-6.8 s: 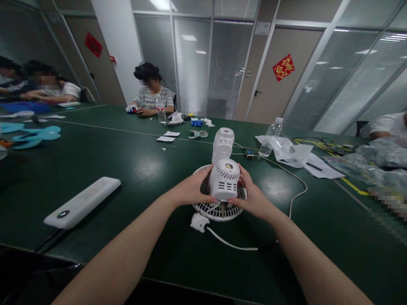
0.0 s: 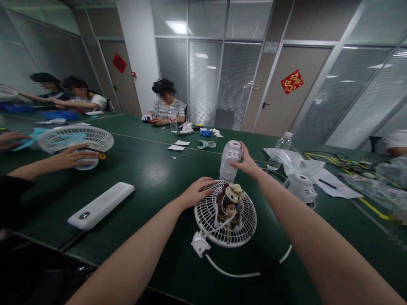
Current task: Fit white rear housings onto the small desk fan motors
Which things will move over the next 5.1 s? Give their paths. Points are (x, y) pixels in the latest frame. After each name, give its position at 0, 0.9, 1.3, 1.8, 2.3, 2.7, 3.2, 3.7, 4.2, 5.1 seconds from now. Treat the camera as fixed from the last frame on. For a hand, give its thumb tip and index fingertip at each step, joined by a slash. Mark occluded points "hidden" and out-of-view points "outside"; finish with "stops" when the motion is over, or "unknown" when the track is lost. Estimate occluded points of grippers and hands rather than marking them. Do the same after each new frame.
white vented rear housing: (232, 154) (236, 153) (243, 147) (241, 188) (235, 197) stops
left hand: (213, 190)/(217, 182) (213, 190)/(218, 181) (212, 189)/(217, 182) (213, 189)/(217, 181) (221, 194)/(223, 177) (226, 219)/(226, 175) (226, 220)/(228, 176) stops
right hand: (230, 162)/(241, 141) (235, 160)/(244, 141) (241, 155)/(257, 137) (241, 208)/(263, 175) (236, 215)/(253, 183) (235, 216)/(251, 183) (236, 216)/(249, 183) (237, 216)/(249, 183) (242, 222)/(248, 185) (243, 222)/(247, 184)

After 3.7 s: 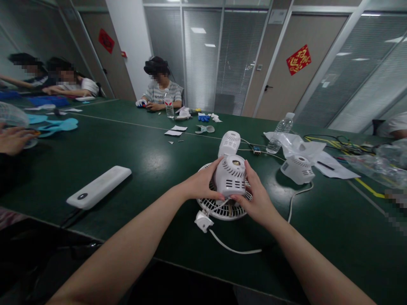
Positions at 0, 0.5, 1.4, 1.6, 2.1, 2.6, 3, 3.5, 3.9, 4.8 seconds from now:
left hand: (224, 199)/(224, 156) (223, 201)/(226, 159) (223, 200)/(224, 158) (223, 201)/(225, 159) (222, 202)/(225, 159) (219, 204)/(225, 158) (216, 202)/(224, 161) (214, 201)/(224, 164) (216, 198)/(223, 166) (219, 197)/(223, 166)
right hand: (233, 194)/(246, 162) (238, 200)/(245, 164) (239, 199)/(244, 163) (240, 200)/(244, 164) (239, 200)/(244, 165) (239, 199)/(244, 164) (236, 199)/(243, 165) (233, 203)/(245, 164) (233, 200)/(244, 164) (233, 198)/(245, 163)

